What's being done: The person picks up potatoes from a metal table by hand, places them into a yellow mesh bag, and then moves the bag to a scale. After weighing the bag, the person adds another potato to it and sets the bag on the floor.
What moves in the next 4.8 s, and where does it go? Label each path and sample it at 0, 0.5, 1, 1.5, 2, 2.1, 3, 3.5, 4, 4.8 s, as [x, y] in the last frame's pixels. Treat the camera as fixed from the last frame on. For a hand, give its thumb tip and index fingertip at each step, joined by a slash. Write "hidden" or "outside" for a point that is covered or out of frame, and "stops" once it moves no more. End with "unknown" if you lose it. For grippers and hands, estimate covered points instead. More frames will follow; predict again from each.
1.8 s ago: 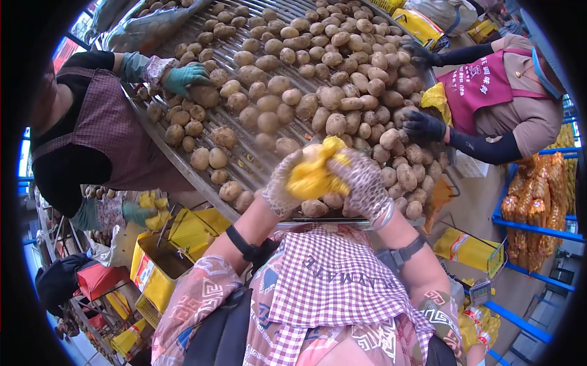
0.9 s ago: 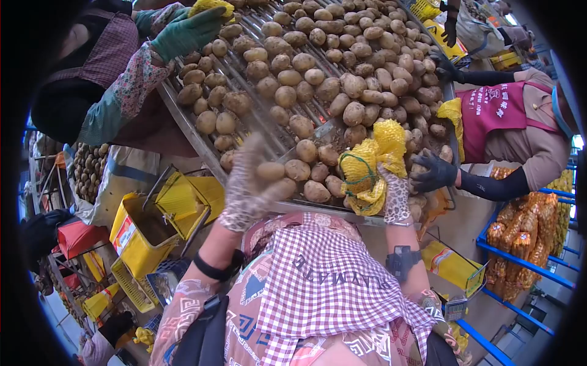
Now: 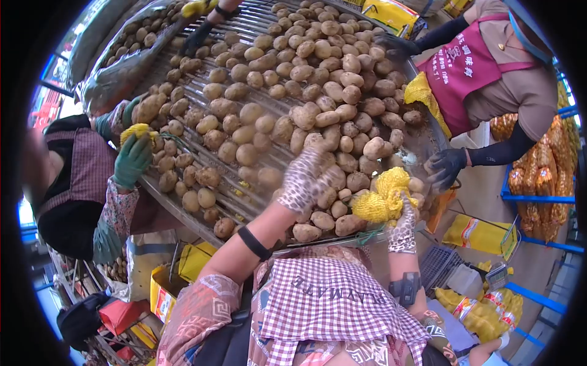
yellow mesh bag: [383, 197] [383, 200] [388, 206] [390, 207] [392, 214] [394, 218] [384, 214] [387, 213] [385, 209] [372, 205]
left hand: [338, 173]/[330, 148] [310, 149]/[306, 132] [318, 143]/[312, 118] [295, 127]/[312, 114] [331, 147]/[319, 125] [332, 146]/[324, 124] [327, 121]/[346, 127] [299, 135]/[286, 115] [251, 119]/[248, 103] [337, 151]/[331, 121]
right hand: [402, 193]/[394, 187] [402, 197]/[393, 190] [407, 203]/[400, 197] [408, 204]/[398, 199] [410, 213]/[402, 207] [413, 216]/[404, 210] [404, 212]/[394, 207] [406, 209]/[395, 203] [403, 204]/[391, 200] [388, 201]/[377, 199]

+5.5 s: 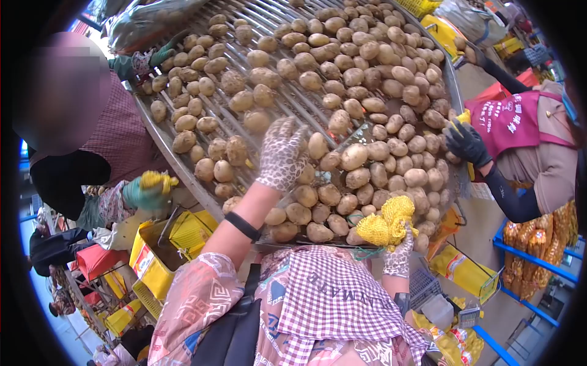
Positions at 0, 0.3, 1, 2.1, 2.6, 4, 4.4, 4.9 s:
yellow mesh bag: [386, 222] [389, 227] [373, 198] [404, 202] [388, 172] [298, 220] [307, 224] [315, 219]
round mottled potato: hidden [333, 157] hidden [368, 172] [334, 192] hidden hidden hidden
left hand: [300, 151]/[305, 125] [319, 152]/[331, 134] [369, 173]/[376, 174] [362, 187]/[372, 154] [332, 212]/[337, 171] [282, 218]/[303, 195] [299, 221]/[306, 181] [311, 239]/[307, 189]
right hand: [406, 222]/[395, 215] [408, 230]/[399, 221] [371, 208]/[390, 191] [392, 215]/[411, 195] [383, 181]/[393, 166] [309, 237]/[312, 213] [305, 241]/[315, 214] [324, 233]/[330, 203]

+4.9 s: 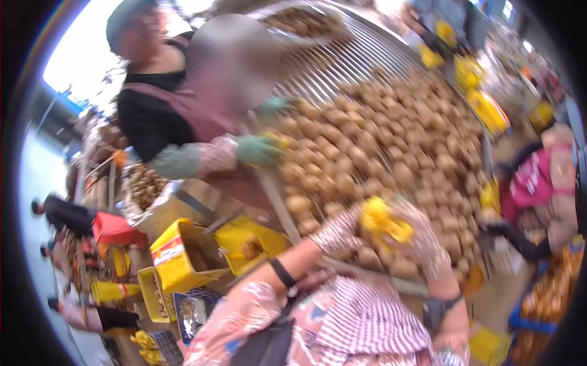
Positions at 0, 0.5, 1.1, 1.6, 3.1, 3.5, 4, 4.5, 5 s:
yellow mesh bag: [382, 221] [392, 209] [388, 207] [409, 240] [432, 255] [440, 256] [446, 266] [453, 272] [444, 240]
large pale potato: hidden [363, 227] [355, 214] [265, 244] hidden hidden hidden hidden hidden
smooth tan potato: hidden [343, 251] [337, 239] [262, 267] hidden hidden hidden hidden hidden
small yellowish potato: hidden hidden hidden hidden hidden hidden [409, 226] [418, 230] [427, 240]
left hand: [369, 247]/[373, 208] [355, 225]/[371, 215] [342, 203]/[369, 216] [252, 242]/[271, 238] [356, 187]/[369, 185] [370, 196]/[366, 187] [400, 238]/[413, 218] [416, 217]/[423, 220] [426, 231]/[429, 228]
right hand: [385, 234]/[394, 210] [391, 217]/[397, 202] [389, 222]/[397, 201] [411, 239]/[415, 227] [442, 255]/[444, 250] [450, 254]/[448, 251] [456, 265]/[457, 260] [464, 271]/[462, 266] [441, 248]/[451, 236]

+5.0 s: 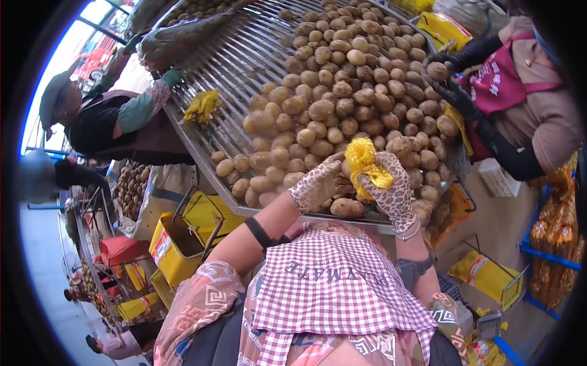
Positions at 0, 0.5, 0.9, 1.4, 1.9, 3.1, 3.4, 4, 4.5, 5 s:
yellow mesh bag: [365, 165] [381, 190] [360, 188] [364, 194] [362, 189] [357, 181] [360, 183] [365, 185] stops
oval mottled potato: hidden hidden hidden [287, 113] [269, 118] hidden hidden hidden hidden hidden
pale oval potato: hidden hidden hidden hidden hidden hidden hidden [360, 46] [362, 44] [376, 48]
left hand: [336, 158]/[351, 154] [231, 177]/[220, 154] [260, 172]/[265, 144] [286, 129]/[276, 105] [255, 106]/[272, 105] [310, 92]/[307, 92] [356, 97]/[356, 80] [356, 43]/[361, 43] [362, 37]/[362, 34] [378, 49]/[379, 43]
right hand: [363, 175]/[375, 158] [379, 193]/[391, 182] [357, 190]/[370, 179] [363, 195]/[374, 186] [361, 189]/[373, 180] [352, 181]/[362, 175] [354, 183]/[365, 177] [364, 187]/[370, 181] unknown

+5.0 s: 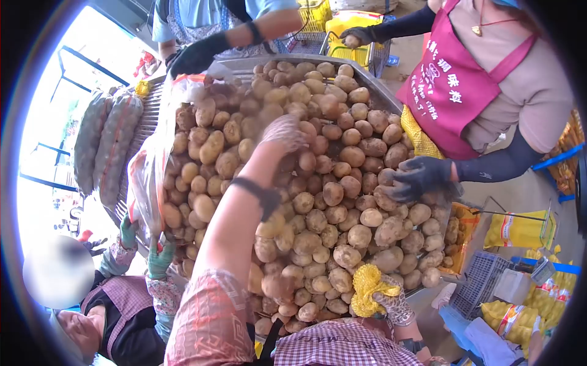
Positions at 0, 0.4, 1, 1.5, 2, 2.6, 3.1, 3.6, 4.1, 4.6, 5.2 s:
yellow mesh bag: [371, 289] [368, 288] [332, 308] [332, 291] [352, 285] [374, 293] [332, 315] [277, 342] [278, 323] [320, 314] [369, 299]
pale oval potato: [306, 132] [266, 219] [284, 339] [251, 361] hidden hidden hidden hidden hidden hidden hidden
pale oval potato: hidden [275, 184] [282, 319] [241, 354] hidden hidden hidden hidden hidden hidden hidden
large round pale potato: hidden hidden hidden hidden hidden [251, 291] [252, 327] [263, 333] [262, 338] [242, 352] hidden
left hand: [309, 134]/[306, 120] [258, 189]/[285, 178] [266, 324]/[278, 305] [237, 361]/[236, 355] [245, 343]/[234, 338] [264, 298]/[244, 279] [230, 329]/[243, 307] [240, 326]/[262, 318] [238, 332]/[258, 324] [232, 358]/[236, 350] [314, 315]/[308, 298]
right hand: [373, 295]/[374, 277] [373, 292]/[375, 275] [336, 317]/[337, 299] [335, 290]/[332, 274] [356, 282]/[355, 268] [384, 289]/[380, 276] [330, 325]/[335, 302] [287, 348]/[279, 335] [291, 326]/[278, 318] unknown

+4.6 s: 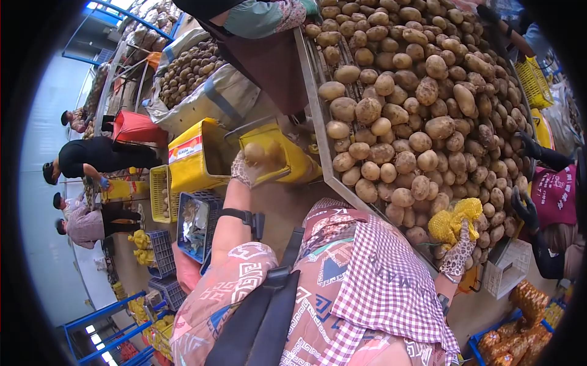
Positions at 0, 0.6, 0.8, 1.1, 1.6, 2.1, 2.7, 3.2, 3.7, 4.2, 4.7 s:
yellow mesh bag: [448, 204] [458, 235] [453, 244] [453, 245] [470, 221] [465, 198] [475, 185] [471, 182] [453, 175] [459, 203] [444, 193]
oblong tan potato: hidden [421, 184] [428, 177] [428, 179] [446, 196] [450, 184] [434, 171] [437, 174] [424, 182] [431, 184] [426, 191]
left hand: [240, 147]/[252, 145] [415, 199]/[433, 186] [432, 171]/[433, 167] [428, 159]/[433, 171] [443, 200]/[452, 185] [450, 186]/[458, 172] [441, 152]/[450, 162] [442, 163]/[447, 166] [434, 170]/[438, 173] [428, 200]/[443, 165] [422, 202]/[438, 166]

